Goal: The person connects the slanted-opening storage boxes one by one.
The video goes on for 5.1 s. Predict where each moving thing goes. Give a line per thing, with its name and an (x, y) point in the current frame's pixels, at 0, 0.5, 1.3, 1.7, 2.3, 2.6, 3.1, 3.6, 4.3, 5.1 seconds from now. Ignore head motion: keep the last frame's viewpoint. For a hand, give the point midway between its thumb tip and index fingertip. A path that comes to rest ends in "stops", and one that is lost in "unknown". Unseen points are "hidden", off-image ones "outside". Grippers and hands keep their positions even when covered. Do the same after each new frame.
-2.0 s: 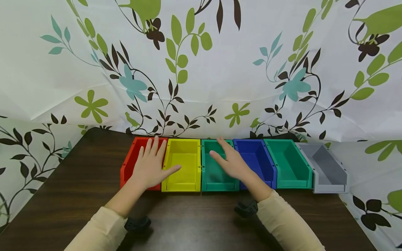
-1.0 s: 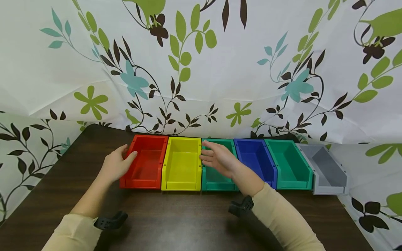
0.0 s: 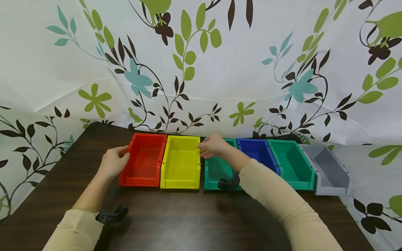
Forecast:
yellow storage bin: (182, 162) (182, 162) (184, 155) (184, 155) (181, 152) (181, 152) (182, 153) (182, 154) stops
right hand: (196, 148) (195, 154) (197, 149) (197, 149) (194, 143) (191, 143) (194, 140) (166, 148) (157, 153) (157, 157)

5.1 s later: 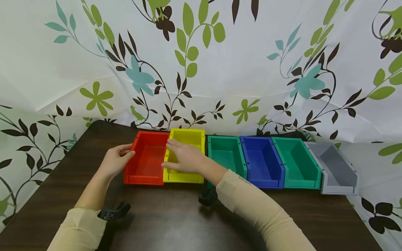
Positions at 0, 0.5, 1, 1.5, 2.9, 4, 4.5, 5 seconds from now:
red storage bin: (147, 158) (148, 158) (148, 158) (148, 158) (139, 159) (135, 157) stops
yellow storage bin: (185, 155) (185, 157) (185, 159) (185, 160) (174, 161) stops
green storage bin: (226, 161) (226, 161) (226, 161) (226, 161) (226, 161) (220, 163) (220, 162) (217, 160)
left hand: (129, 149) (129, 149) (130, 149) (129, 149) (118, 147) (153, 150) stops
right hand: (160, 156) (160, 158) (161, 160) (161, 161) (226, 149) (233, 150) stops

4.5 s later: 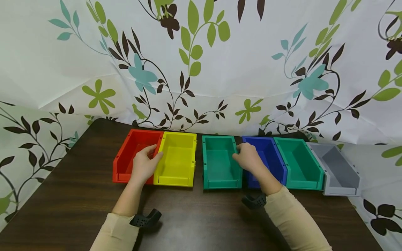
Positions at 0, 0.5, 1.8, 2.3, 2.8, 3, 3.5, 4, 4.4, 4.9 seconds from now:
green storage bin: (222, 162) (219, 160) (216, 154) (215, 154) stops
right hand: (235, 152) (234, 151) (232, 145) (229, 144) (211, 144) (204, 147) (196, 151) stops

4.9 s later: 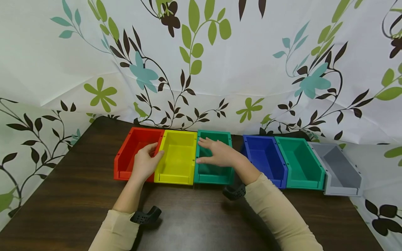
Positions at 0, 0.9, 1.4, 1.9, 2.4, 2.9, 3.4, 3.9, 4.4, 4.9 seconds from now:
red storage bin: (138, 154) (138, 154) (134, 154) (125, 154) (115, 153) stops
yellow storage bin: (177, 157) (177, 158) (172, 158) (162, 156) (153, 155) stops
green storage bin: (214, 156) (214, 160) (210, 160) (200, 159) (191, 158) stops
blue storage bin: (264, 160) (264, 160) (264, 160) (264, 163) (251, 164) (249, 163) (246, 161) (241, 155) (236, 150) (232, 150)
left hand: (156, 148) (155, 148) (150, 147) (140, 145) (130, 145) (159, 144) (170, 150) stops

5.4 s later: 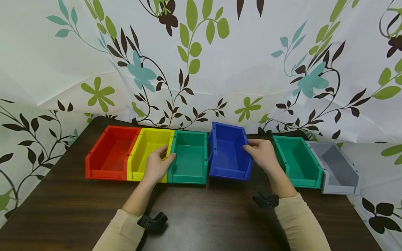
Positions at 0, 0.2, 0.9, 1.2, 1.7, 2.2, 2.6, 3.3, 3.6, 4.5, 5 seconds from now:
blue storage bin: (230, 151) (229, 151) (229, 152) (228, 152) (228, 152) (228, 152) (228, 153) (226, 157) (226, 157) stops
right hand: (245, 143) (245, 143) (243, 142) (236, 142) (226, 138) (207, 143) (207, 144) (206, 150) (205, 151) (206, 150) (213, 152)

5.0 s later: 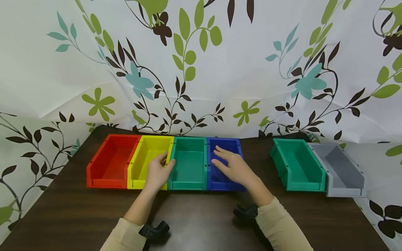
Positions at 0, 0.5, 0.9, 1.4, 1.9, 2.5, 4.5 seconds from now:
red storage bin: (114, 161) (105, 161) (95, 160) (83, 163) stops
yellow storage bin: (150, 162) (142, 162) (131, 162) (120, 163) stops
green storage bin: (189, 163) (179, 163) (169, 162) (159, 164) stops
blue storage bin: (225, 165) (217, 164) (207, 164) (196, 164) (195, 164) (195, 164) hidden
green storage bin: (298, 165) (298, 165) (295, 164) (287, 163) (265, 160) (254, 160) (236, 155)
gray storage bin: (337, 169) (337, 169) (337, 169) (330, 168) (306, 163) (296, 161) (294, 161)
left hand: (167, 156) (155, 155) (145, 154) (135, 155) (164, 153) (176, 158) unknown
right hand: (212, 157) (266, 143) (306, 149) (299, 155) (277, 154) (259, 154) (254, 155)

